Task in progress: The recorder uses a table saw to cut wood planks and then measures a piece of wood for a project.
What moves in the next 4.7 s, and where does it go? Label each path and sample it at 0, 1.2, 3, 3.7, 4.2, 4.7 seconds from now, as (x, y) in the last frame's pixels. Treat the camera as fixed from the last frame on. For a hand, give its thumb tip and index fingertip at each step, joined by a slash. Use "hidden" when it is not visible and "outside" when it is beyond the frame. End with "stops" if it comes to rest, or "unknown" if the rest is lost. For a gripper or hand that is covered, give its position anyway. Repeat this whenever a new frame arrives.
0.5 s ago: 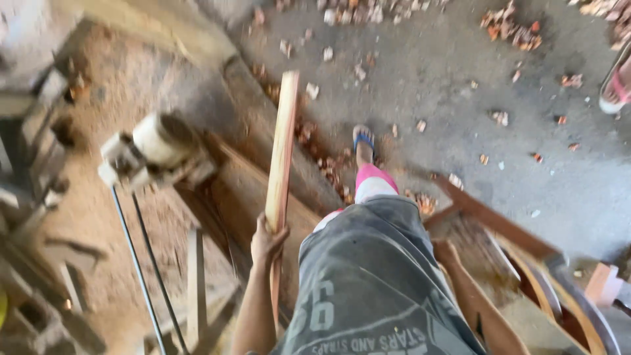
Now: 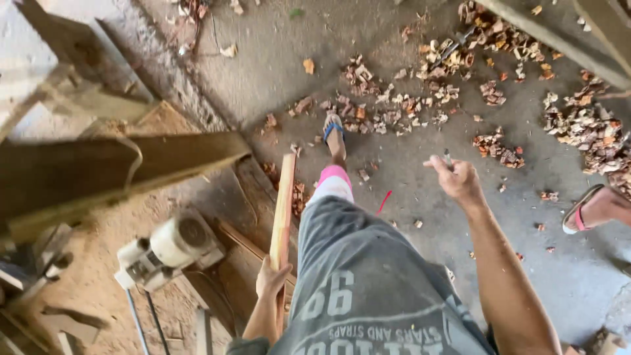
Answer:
long narrow wooden plank: (280, 247) (287, 275) (272, 181) (387, 103) (394, 98) (422, 75)
white pen: (448, 160) (418, 178) (457, 145) (503, 148) (505, 133) (536, 137)
left hand: (288, 265)/(265, 253) (301, 283)/(276, 279) (334, 180)/(293, 202) (403, 115)/(361, 104) (407, 105)/(397, 104) (418, 86)/(415, 86)
right hand: (432, 159)/(428, 167) (414, 169)/(410, 175) (437, 159)/(434, 146) (468, 178)/(491, 133) (487, 154)/(497, 115) (498, 150)/(529, 118)

